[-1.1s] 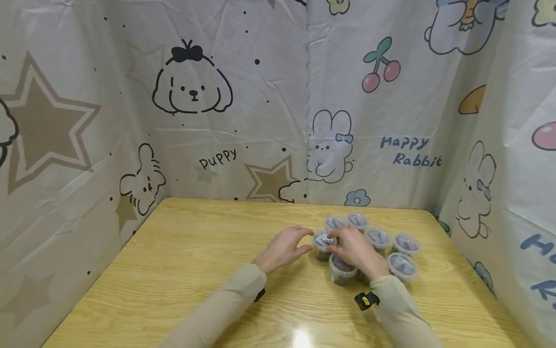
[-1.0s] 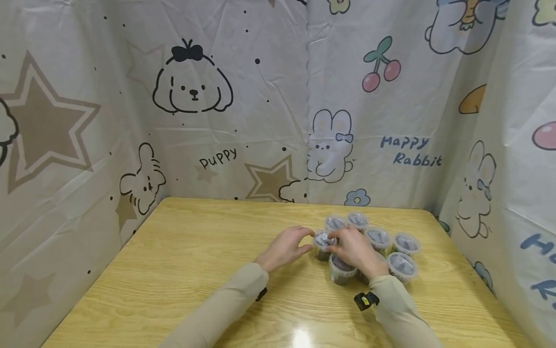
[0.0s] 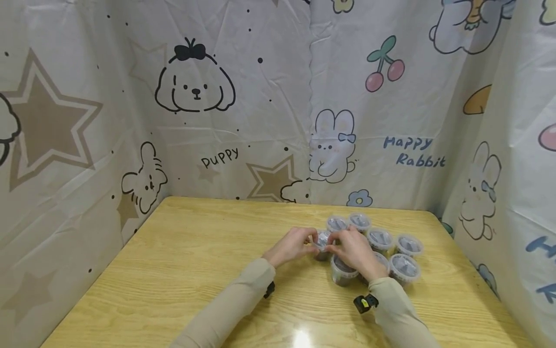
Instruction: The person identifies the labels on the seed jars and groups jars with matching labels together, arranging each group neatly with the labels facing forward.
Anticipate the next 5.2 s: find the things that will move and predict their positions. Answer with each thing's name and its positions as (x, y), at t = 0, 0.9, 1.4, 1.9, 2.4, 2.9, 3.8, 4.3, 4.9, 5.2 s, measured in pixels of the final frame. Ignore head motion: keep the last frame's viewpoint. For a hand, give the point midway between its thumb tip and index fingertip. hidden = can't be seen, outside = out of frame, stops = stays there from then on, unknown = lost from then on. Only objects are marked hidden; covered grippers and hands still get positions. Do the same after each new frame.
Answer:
clear seed jar with orange label: (323, 245) (309, 229) (303, 227) (294, 223) (293, 221) (293, 216) (291, 215) (293, 217) (293, 221) (294, 223)
left hand: (316, 247) (302, 228) (296, 226) (288, 221) (284, 213) (285, 218) (282, 216) (282, 216) (283, 221) (283, 223)
right hand: (325, 246) (312, 229) (306, 226) (298, 221) (300, 222) (304, 218) (302, 218) (304, 219) (301, 216) (300, 209)

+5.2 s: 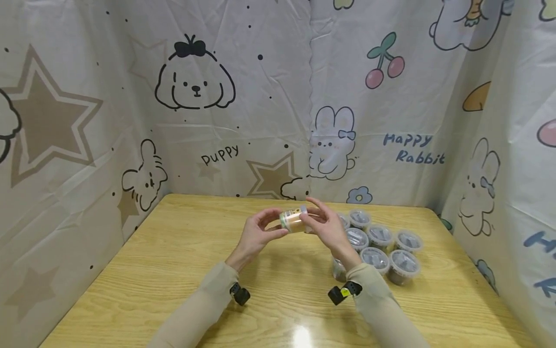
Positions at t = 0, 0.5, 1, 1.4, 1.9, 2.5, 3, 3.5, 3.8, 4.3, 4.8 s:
clear seed jar with orange label: (295, 219) (297, 216) (292, 214) (290, 216) (289, 220) (275, 225) (262, 221) (255, 214) (251, 212) (246, 212) (246, 214)
left hand: (284, 220) (284, 216) (284, 219) (283, 221) (280, 216) (272, 212) (262, 214) (253, 214) (248, 214) (243, 213) (242, 214)
right hand: (301, 206) (302, 207) (300, 211) (297, 212) (294, 214) (279, 218) (266, 216) (258, 213) stops

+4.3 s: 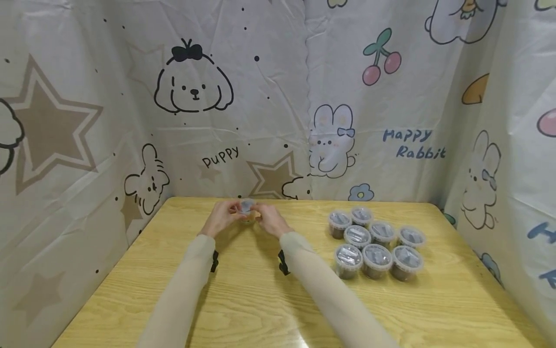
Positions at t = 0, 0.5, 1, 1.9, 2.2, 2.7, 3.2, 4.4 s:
left hand: (244, 214) (244, 215) (243, 214) (259, 207) (272, 211) (289, 219) (306, 238) (337, 258)
right hand: (254, 213) (256, 214) (257, 214) (279, 214) (287, 216) (306, 225) (326, 234) (349, 263)

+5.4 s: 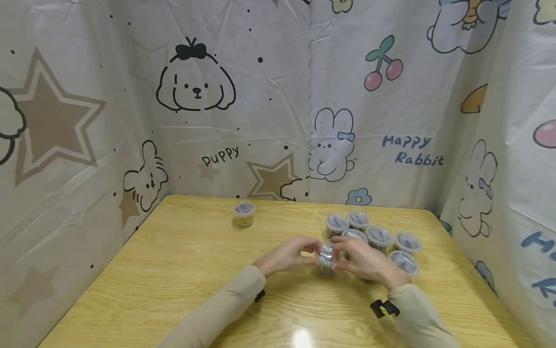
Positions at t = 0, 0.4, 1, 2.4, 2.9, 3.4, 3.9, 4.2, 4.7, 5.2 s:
clear seed jar with teal label: (327, 257) (317, 248) (311, 242) (307, 224) (305, 228) stops
left hand: (319, 257) (312, 248) (306, 241) (295, 224) (294, 228) stops
right hand: (334, 263) (323, 254) (316, 246) (317, 230) (311, 219) (310, 220) stops

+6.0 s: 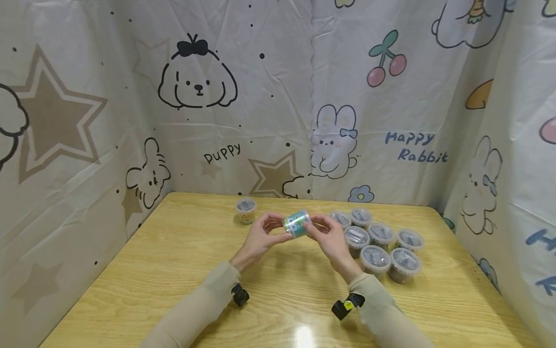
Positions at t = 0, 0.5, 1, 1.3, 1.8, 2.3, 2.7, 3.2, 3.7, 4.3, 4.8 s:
clear seed jar with teal label: (297, 224) (295, 231) (280, 240) (273, 244) (256, 237) (243, 230) stops
left hand: (286, 226) (285, 224) (276, 221) (270, 228) (249, 231) (236, 229) (233, 230) (234, 230) (232, 230) (234, 226) (245, 219)
right hand: (304, 220) (302, 224) (287, 230) (278, 233) (261, 230) (247, 227) (243, 228) (245, 228) (243, 228) (247, 225) (265, 228)

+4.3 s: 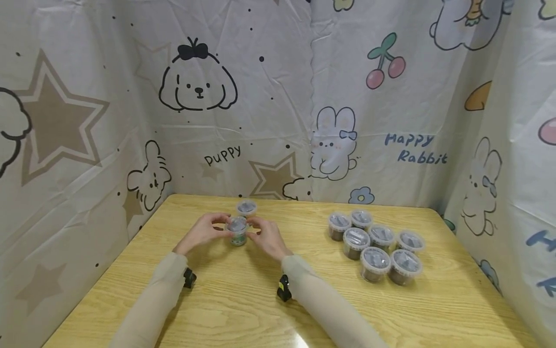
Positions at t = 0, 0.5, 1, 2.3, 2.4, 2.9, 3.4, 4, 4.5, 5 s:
clear seed jar with dark contents: (375, 264) (375, 264) (375, 264) (375, 264) (375, 264) (375, 264) (375, 264) (373, 263) (362, 257) (340, 245)
left hand: (234, 228) (245, 220) (268, 224) (334, 247) (339, 250) (354, 257) (365, 261) (362, 262) (352, 250) (333, 234)
right hand: (247, 227) (265, 230) (285, 232) (343, 237) (349, 237) (364, 246) (375, 259) (379, 268) (368, 260) (348, 246)

